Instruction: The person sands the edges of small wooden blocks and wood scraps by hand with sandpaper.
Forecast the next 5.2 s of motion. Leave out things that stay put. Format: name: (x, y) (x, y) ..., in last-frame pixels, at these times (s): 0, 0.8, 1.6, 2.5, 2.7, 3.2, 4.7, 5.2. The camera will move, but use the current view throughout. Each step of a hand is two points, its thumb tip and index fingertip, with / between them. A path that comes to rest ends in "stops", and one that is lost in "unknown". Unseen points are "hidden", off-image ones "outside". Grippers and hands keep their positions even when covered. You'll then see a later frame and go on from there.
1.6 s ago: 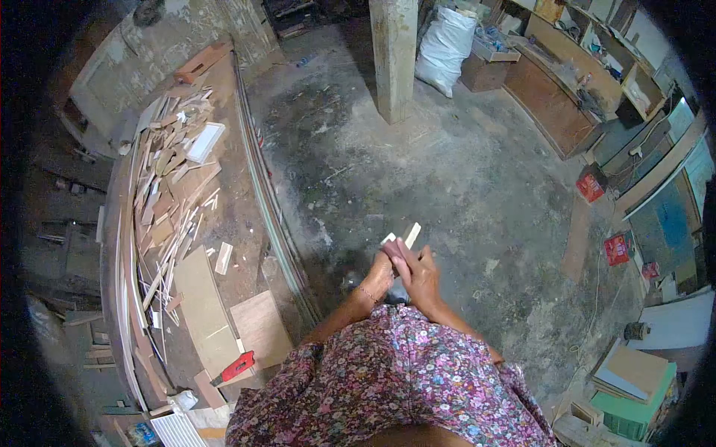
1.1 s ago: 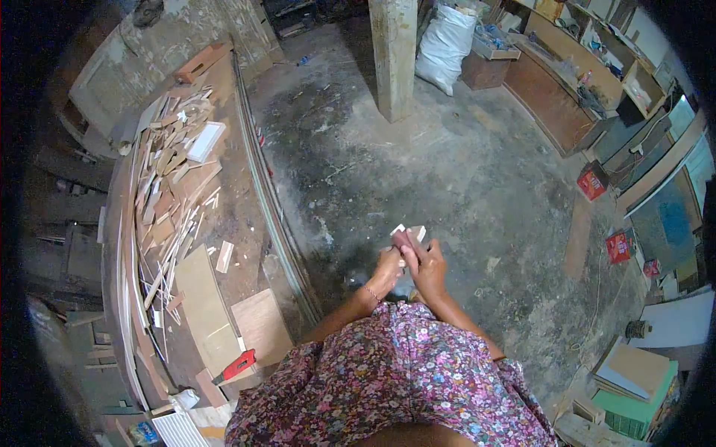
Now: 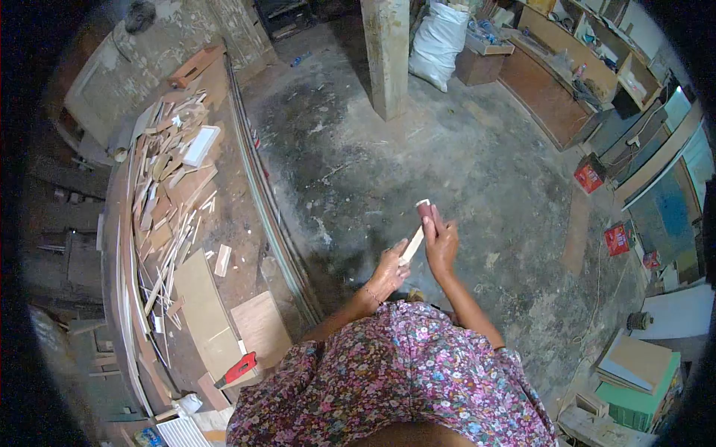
reddish sandpaper block: (426, 215) (419, 214) (400, 238) (394, 238) (423, 213) (415, 219) (389, 244) (402, 233)
left hand: (401, 240)/(409, 247) (401, 239)/(409, 246) (392, 240)/(399, 245) (390, 235)/(397, 243) (402, 238)/(409, 249) (404, 235)/(411, 243) (389, 232)/(396, 236) (395, 237)/(401, 244)
right hand: (423, 222)/(430, 206) (419, 225)/(424, 209) (404, 247)/(408, 232) (399, 246)/(405, 234) (423, 218)/(430, 208) (418, 226)/(425, 218) (393, 253)/(399, 241) (403, 242)/(410, 230)

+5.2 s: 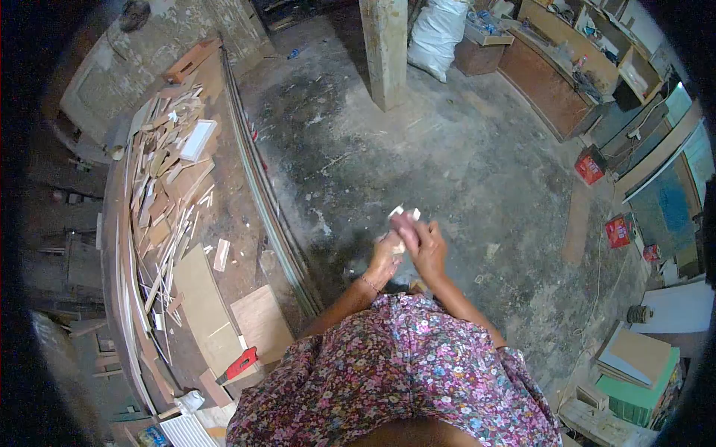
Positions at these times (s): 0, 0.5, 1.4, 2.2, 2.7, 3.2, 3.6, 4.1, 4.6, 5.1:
reddish sandpaper block: (403, 223) (407, 217) (430, 204) (430, 207) (420, 209) (411, 218) (409, 223) (406, 230) (398, 230) (406, 227)
left hand: (395, 228)/(402, 235) (396, 232)/(403, 235) (403, 229)/(408, 237) (410, 229)/(417, 234) (416, 239)/(415, 225) (407, 236)/(405, 228) (407, 239)/(404, 230) (405, 244)/(403, 238) (412, 240)/(408, 237) (406, 242)/(404, 236)
right hand: (404, 233)/(411, 220) (408, 227)/(414, 217) (434, 210)/(439, 206) (432, 217)/(438, 208) (427, 216)/(430, 208) (413, 224)/(420, 220) (411, 228)/(418, 223) (411, 233)/(419, 231) (406, 234)/(413, 229) (410, 232)/(419, 226)

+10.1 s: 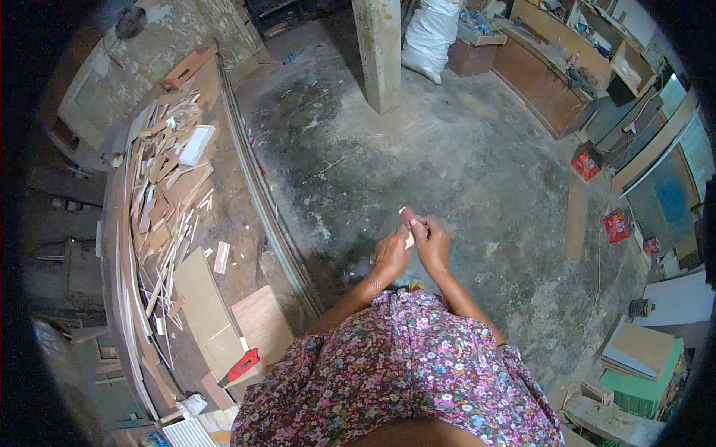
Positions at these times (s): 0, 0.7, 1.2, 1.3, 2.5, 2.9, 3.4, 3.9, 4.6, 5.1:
reddish sandpaper block: (411, 219) (408, 221) (408, 221) (404, 225) (412, 219) (415, 212) (392, 229) (387, 239) (407, 218) (420, 204)
small pale wooden block: (408, 240) (406, 243) (406, 241) (401, 242) (407, 244) (405, 252) (394, 246) (396, 241) (399, 248) (407, 244)
left hand: (406, 239)/(404, 237) (405, 243)/(405, 236) (403, 240)/(402, 232) (397, 243)/(399, 235) (414, 242)/(412, 232) (405, 231)/(412, 237) (393, 223)/(402, 226) (395, 225)/(404, 230) (398, 223)/(404, 226) (407, 226)/(410, 223)
right hand: (414, 223)/(417, 222) (413, 224)/(416, 224) (412, 224)/(418, 222) (409, 229)/(415, 226) (415, 225)/(422, 218) (416, 222)/(423, 212) (399, 235)/(404, 223) (391, 250)/(398, 237) (411, 221)/(417, 216) (424, 208)/(428, 208)

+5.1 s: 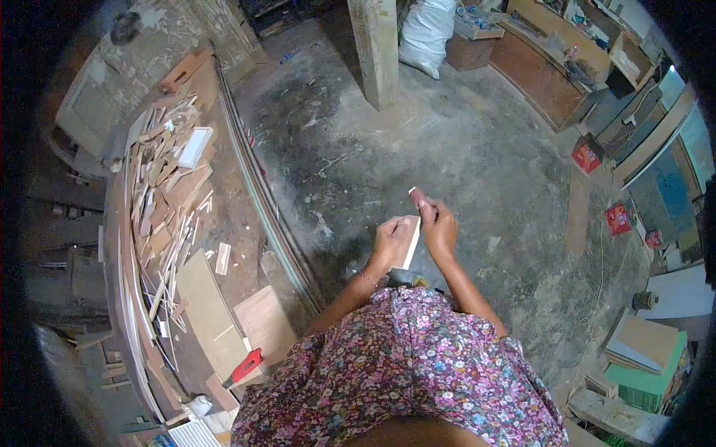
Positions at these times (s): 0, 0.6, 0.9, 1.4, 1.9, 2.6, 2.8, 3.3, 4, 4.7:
reddish sandpaper block: (420, 200) (418, 211) (417, 212) (423, 201) (420, 213) (395, 234) (404, 215) (415, 218) (407, 224) (356, 203)
small pale wooden block: (407, 241) (401, 239) (401, 237) (408, 242) (407, 246) (399, 237) (398, 245) (405, 229) (400, 236) (359, 224)
left hand: (407, 223)/(410, 220) (403, 218)/(410, 223) (400, 217)/(407, 220) (408, 223)/(411, 224) (407, 222)/(412, 225) (394, 220)/(403, 225) (399, 215)/(403, 219) (396, 216)/(394, 206) (405, 239)/(403, 230) (368, 228)/(368, 217)
right hand: (424, 204)/(428, 205) (424, 212)/(426, 213) (424, 215)/(427, 214) (427, 208)/(432, 206) (422, 219)/(431, 213) (402, 236)/(409, 223) (405, 227)/(412, 213) (401, 234)/(418, 211) (410, 236)/(416, 217) (360, 207)/(365, 204)

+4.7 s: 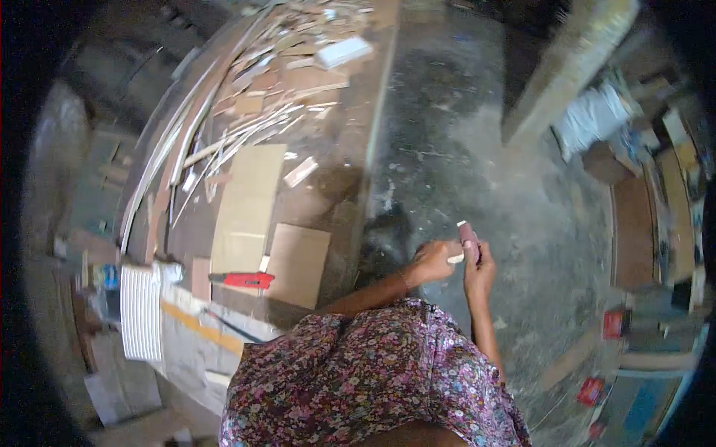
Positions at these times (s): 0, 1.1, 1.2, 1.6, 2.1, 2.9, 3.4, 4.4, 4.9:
reddish sandpaper block: (468, 238) (307, 223) (307, 225) (305, 218) (279, 206) (301, 236) (287, 228) stops
small pale wooden block: (453, 254) (264, 246) (267, 243) (269, 246) (249, 262) stops
square plywood piece: (296, 264) (296, 264) (296, 264) (293, 262) (275, 266) (279, 277) stops
left hand: (454, 261)/(462, 252) (301, 253)/(267, 240) (317, 257)/(277, 242) (324, 260)/(293, 245) (294, 258)/(272, 244) (291, 259)/(278, 252) (286, 265)/(275, 253) stops
right hand: (470, 245)/(472, 243) (310, 235)/(316, 214) (308, 238)/(314, 219) (308, 232)/(314, 215) (280, 224)/(286, 215) (299, 236)/(293, 230) (294, 232)/(290, 226) (285, 232)/(277, 220) (291, 232)/(280, 222)

